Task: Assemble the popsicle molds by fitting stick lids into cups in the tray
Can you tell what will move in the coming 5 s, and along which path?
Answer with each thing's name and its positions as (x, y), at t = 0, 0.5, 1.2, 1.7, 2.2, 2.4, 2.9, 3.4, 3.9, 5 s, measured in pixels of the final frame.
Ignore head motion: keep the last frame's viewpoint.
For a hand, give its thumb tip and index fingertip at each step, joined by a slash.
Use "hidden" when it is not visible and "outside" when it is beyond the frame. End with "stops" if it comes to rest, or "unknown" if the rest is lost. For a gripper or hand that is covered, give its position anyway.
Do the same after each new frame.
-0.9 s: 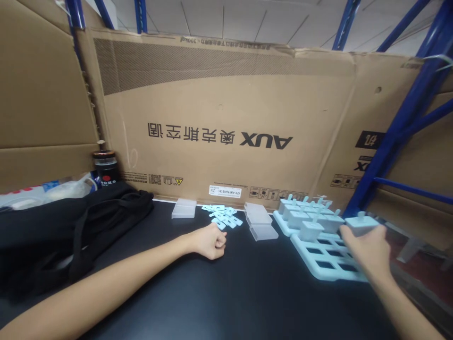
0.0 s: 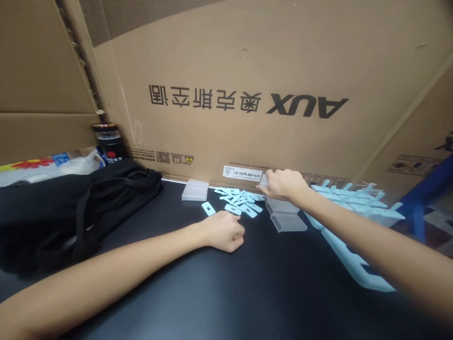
translucent popsicle cup: (268, 182) (256, 193) (245, 191) (279, 202) (277, 204) (277, 203) (283, 207) stops
translucent popsicle cup: (348, 228) (348, 228) (348, 228) (348, 228) (348, 228) (348, 228) (348, 228) (347, 229) (347, 227) (261, 181)
light blue stick lid: (351, 218) (351, 218) (351, 218) (351, 218) (351, 218) (351, 218) (351, 218) (351, 219) (352, 216) (254, 179)
left hand: (239, 236)/(230, 240) (241, 228)/(233, 219) (233, 223)/(236, 219) (223, 211)/(230, 212) (227, 211)/(229, 210) (231, 214)/(237, 210) (233, 221)/(238, 220) (239, 220)/(241, 218) (234, 221)/(242, 223) (234, 218)/(237, 218)
right hand: (259, 185)/(270, 178) (262, 199)/(259, 190) (249, 198)/(249, 193) (276, 217)/(288, 204) (276, 223)/(286, 210) (276, 227)/(284, 210) (356, 213)/(383, 207) (339, 228)/(362, 245) (348, 225)/(361, 235) (251, 183)/(262, 173)

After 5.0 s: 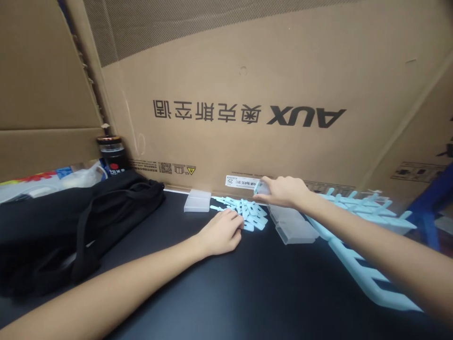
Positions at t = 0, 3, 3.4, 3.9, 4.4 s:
translucent popsicle cup: hidden outside (297, 196) (274, 196) (215, 188)
light blue stick lid: hidden outside (291, 192) hidden hidden
left hand: (239, 230)/(242, 231) (198, 210)/(201, 204) (198, 210)/(202, 204) (198, 210)/(201, 204) (194, 196)/(192, 195)
right hand: (255, 193)/(266, 182) (428, 207)/(421, 206) (283, 198)/(296, 191) (259, 197)/(274, 191) (214, 191)/(216, 181)

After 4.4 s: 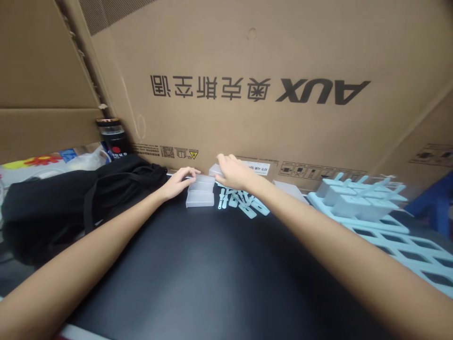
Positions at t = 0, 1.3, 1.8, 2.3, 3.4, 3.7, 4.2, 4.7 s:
translucent popsicle cup: (218, 172) (203, 183) (203, 183) (203, 183) (203, 183) hidden hidden hidden
translucent popsicle cup: hidden (376, 210) (375, 214) hidden (234, 182) (200, 183) stops
left hand: (196, 180)/(195, 180) (193, 186)/(189, 181) (192, 186)/(188, 181) (191, 184)/(187, 181) (190, 184)/(187, 180) (191, 186)/(188, 181) (189, 186)/(186, 180) (176, 175)/(170, 174)
right hand: (217, 175)/(219, 165) (427, 206)/outside (361, 211)/(375, 221) unknown

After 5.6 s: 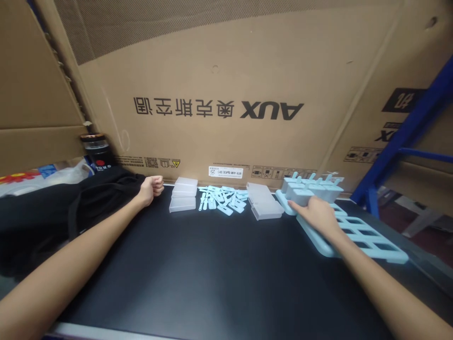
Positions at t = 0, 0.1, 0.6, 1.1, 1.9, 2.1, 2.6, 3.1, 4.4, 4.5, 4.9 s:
translucent popsicle cup: (304, 198) (303, 199) (297, 187) (240, 185) (180, 194) stops
translucent popsicle cup: hidden hidden hidden hidden hidden hidden (329, 194) hidden (254, 183) (250, 181) (233, 181)
light blue stick lid: (305, 192) (303, 192) (298, 178) (235, 181) hidden hidden hidden hidden hidden hidden hidden
light blue stick lid: hidden hidden hidden hidden hidden hidden (330, 185) hidden (245, 180) (239, 182) hidden
left hand: (158, 183)/(154, 184) (159, 183)/(154, 184) (180, 181)/(172, 183) (222, 248)/(225, 246) (225, 247)/(226, 246) (224, 248)/(227, 247) (230, 243)/(230, 243) (228, 243)/(229, 244) (224, 227)/(220, 223) stops
right hand: (291, 200)/(306, 207) (291, 200)/(307, 204) (293, 188)/(300, 184) (231, 187)/(239, 176) (175, 209)/(177, 194) (179, 201)/(183, 186) (336, 184)/(343, 176) unknown

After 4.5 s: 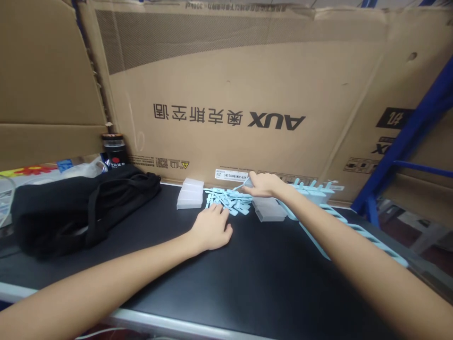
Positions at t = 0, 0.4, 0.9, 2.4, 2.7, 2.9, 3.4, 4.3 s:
translucent popsicle cup: (255, 183) (239, 183) (264, 186) (190, 183) stops
left hand: (230, 225)/(226, 221) (230, 225)/(226, 221) (229, 224)/(226, 220) (236, 227)/(246, 210) (233, 227)/(242, 212) (233, 227)/(235, 218) (233, 227)/(230, 224) (233, 228)/(231, 226)
right hand: (243, 188)/(251, 181) (230, 189)/(238, 179) (255, 186)/(259, 180) (177, 181)/(183, 171) (180, 181)/(182, 167) (179, 180)/(183, 165) (327, 160)/(338, 151) (303, 202)/(316, 205)

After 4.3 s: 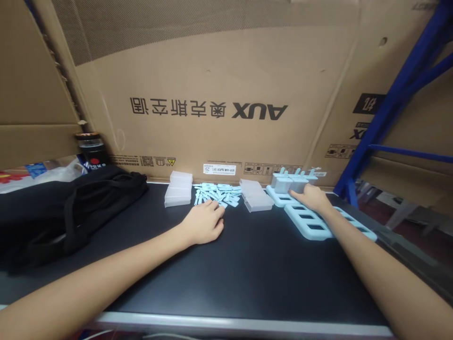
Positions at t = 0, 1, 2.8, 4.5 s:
translucent popsicle cup: (299, 187) (241, 165) (169, 176) (181, 177)
light blue stick lid: (300, 178) (238, 162) hidden hidden
left hand: (221, 220)/(219, 218) (220, 219)/(218, 216) (217, 222)/(226, 205) (257, 228)/(217, 234)
right hand: (288, 189)/(301, 191) (237, 168)/(249, 162) (166, 174)/(180, 161) unknown

